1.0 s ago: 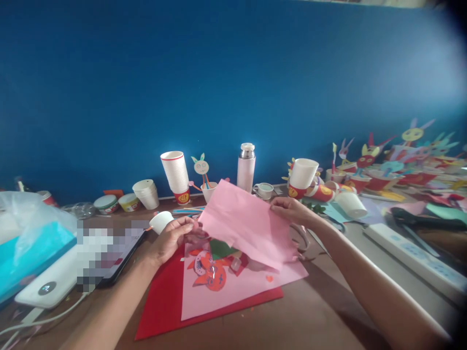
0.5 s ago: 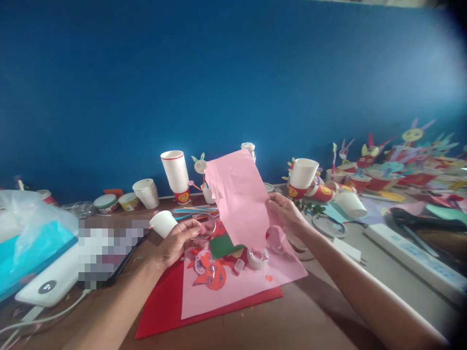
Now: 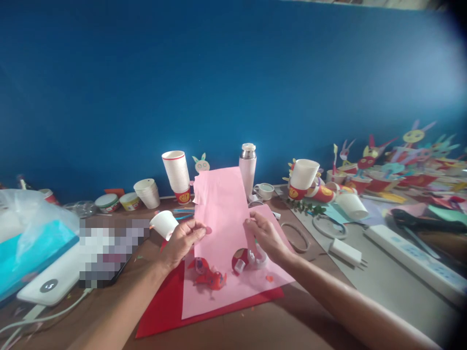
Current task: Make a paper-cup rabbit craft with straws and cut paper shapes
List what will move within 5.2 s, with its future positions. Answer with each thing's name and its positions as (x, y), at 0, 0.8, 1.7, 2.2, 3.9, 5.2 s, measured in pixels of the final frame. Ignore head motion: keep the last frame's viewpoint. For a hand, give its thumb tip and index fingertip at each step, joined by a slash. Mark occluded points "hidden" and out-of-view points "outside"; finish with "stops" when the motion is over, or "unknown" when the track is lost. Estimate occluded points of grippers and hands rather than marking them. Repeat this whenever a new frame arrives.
pink paper sheet with ragged cut edge: (221, 212) (228, 212) (222, 221) (221, 221) (226, 222) (227, 222)
left hand: (206, 230)/(208, 231) (230, 258)/(229, 266) (230, 245)/(226, 247) (230, 246)/(223, 249) (219, 244)/(222, 253) (229, 250)/(225, 260)
right hand: (247, 220)/(244, 222) (242, 228)/(242, 234) (241, 226)/(241, 234) (240, 230)/(239, 236) (230, 244)/(233, 257) (231, 245)/(233, 255)

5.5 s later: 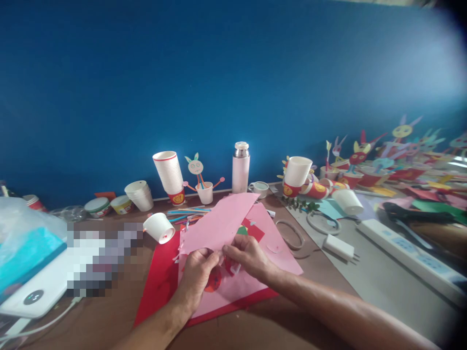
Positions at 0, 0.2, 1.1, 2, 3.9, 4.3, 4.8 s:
pink paper sheet with ragged cut edge: (220, 223) (219, 223) (199, 224) (183, 218) (191, 221) stops
roll of clear tape: (249, 258) (249, 258) (249, 258) (252, 255) (283, 239) stops
left hand: (224, 251)/(220, 262) (222, 250)/(218, 262) (208, 238)/(208, 245) (192, 226)/(193, 225) (201, 232)/(201, 241) (205, 236)/(206, 246) (205, 237)/(207, 246)
right hand: (223, 247)/(225, 257) (227, 243)/(230, 256) (273, 212)/(274, 217) (260, 269)/(244, 246) (288, 202)/(289, 206) (294, 192)/(295, 195) (275, 207)/(276, 213)

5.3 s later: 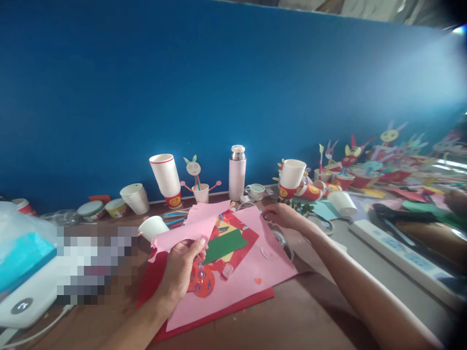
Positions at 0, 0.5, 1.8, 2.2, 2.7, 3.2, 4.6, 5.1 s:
pink paper sheet with ragged cut edge: (190, 227) (191, 227) (179, 233) (184, 232) (188, 238) (188, 234) (186, 226) (192, 228)
black-handled scissors: hidden hidden (212, 229) (220, 241) (216, 247) (225, 251) (216, 266) (217, 264)
left hand: (204, 240)/(205, 248) (205, 239)/(206, 248) (203, 235)/(205, 238) (208, 237)/(214, 240) (206, 253)/(207, 247) (209, 246)/(210, 249) (203, 240)/(202, 253) (209, 247)/(208, 260)
right hand: (269, 215)/(265, 218) (263, 214)/(262, 218) (233, 240)/(233, 242) (231, 244)/(226, 259) (223, 245)/(226, 250) (225, 248)/(224, 247) (221, 276)/(217, 282) (221, 276)/(215, 284)

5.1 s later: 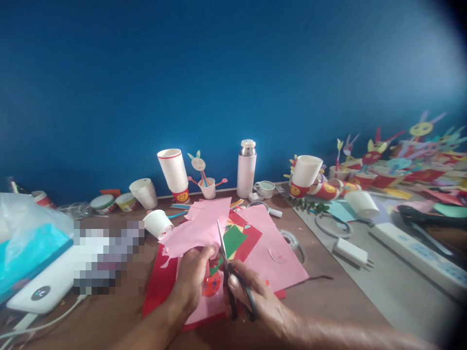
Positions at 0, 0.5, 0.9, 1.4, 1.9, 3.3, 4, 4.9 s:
black-handled scissors: (227, 265) (226, 265) (227, 264) (227, 262) (228, 255) (243, 254) (251, 254) (272, 226)
right hand: (231, 280)/(224, 286) (232, 282)/(222, 271) (233, 282)/(222, 275) (233, 277)/(227, 274) (244, 265)/(232, 271) (252, 268)/(238, 259) (269, 274)/(247, 257) (285, 230)/(275, 222)

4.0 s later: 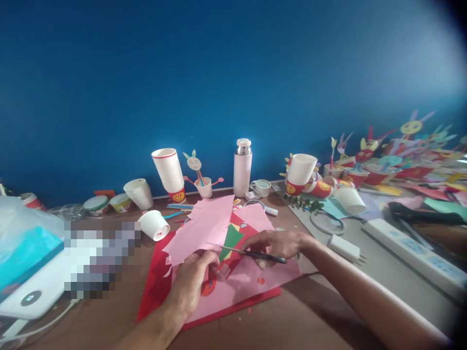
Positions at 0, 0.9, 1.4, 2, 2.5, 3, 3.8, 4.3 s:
pink paper sheet with ragged cut edge: (203, 227) (202, 227) (204, 229) (209, 224) (209, 225) (209, 227) (232, 205) (229, 217)
black-handled scissors: (247, 253) (268, 224) (270, 225) (270, 225) (270, 225) (270, 225) (270, 225) hidden
left hand: (217, 251)/(219, 259) (216, 245)/(214, 262) (222, 248)/(218, 263) (212, 244)/(220, 247) (223, 250)/(226, 250) (223, 248)/(222, 252) (204, 232)/(203, 239) (201, 229)/(199, 235)
right hand: (265, 272)/(243, 256) (281, 228)/(271, 220) (227, 253)/(227, 259) (227, 245)/(228, 253) (227, 246)/(227, 253) (225, 248)/(224, 255) (249, 217)/(248, 227) (267, 249)/(264, 255)

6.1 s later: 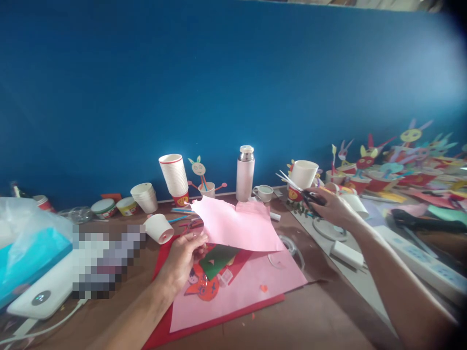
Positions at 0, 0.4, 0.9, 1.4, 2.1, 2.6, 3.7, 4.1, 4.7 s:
pink paper sheet with ragged cut edge: (236, 225) (235, 224) (235, 224) (235, 222) (235, 222) (236, 224) (233, 220) (229, 221) (226, 218)
black-handled scissors: (304, 193) (253, 254) (245, 258) (252, 261) (237, 228) (239, 254) (239, 240) (233, 239) (234, 236)
left hand: (209, 235)/(207, 242) (209, 236)/(206, 246) (209, 238)/(206, 244) (208, 235)/(205, 242) (215, 242)/(212, 248) (212, 240)/(209, 245) (222, 247)/(219, 253) stops
right hand: (306, 202)/(303, 192) (267, 261)/(262, 267) (256, 268)/(254, 270) (265, 274)/(261, 272) (236, 248)/(236, 235) (242, 273)/(240, 260) (226, 253)/(234, 246) (221, 251)/(230, 241) (222, 249)/(230, 237)

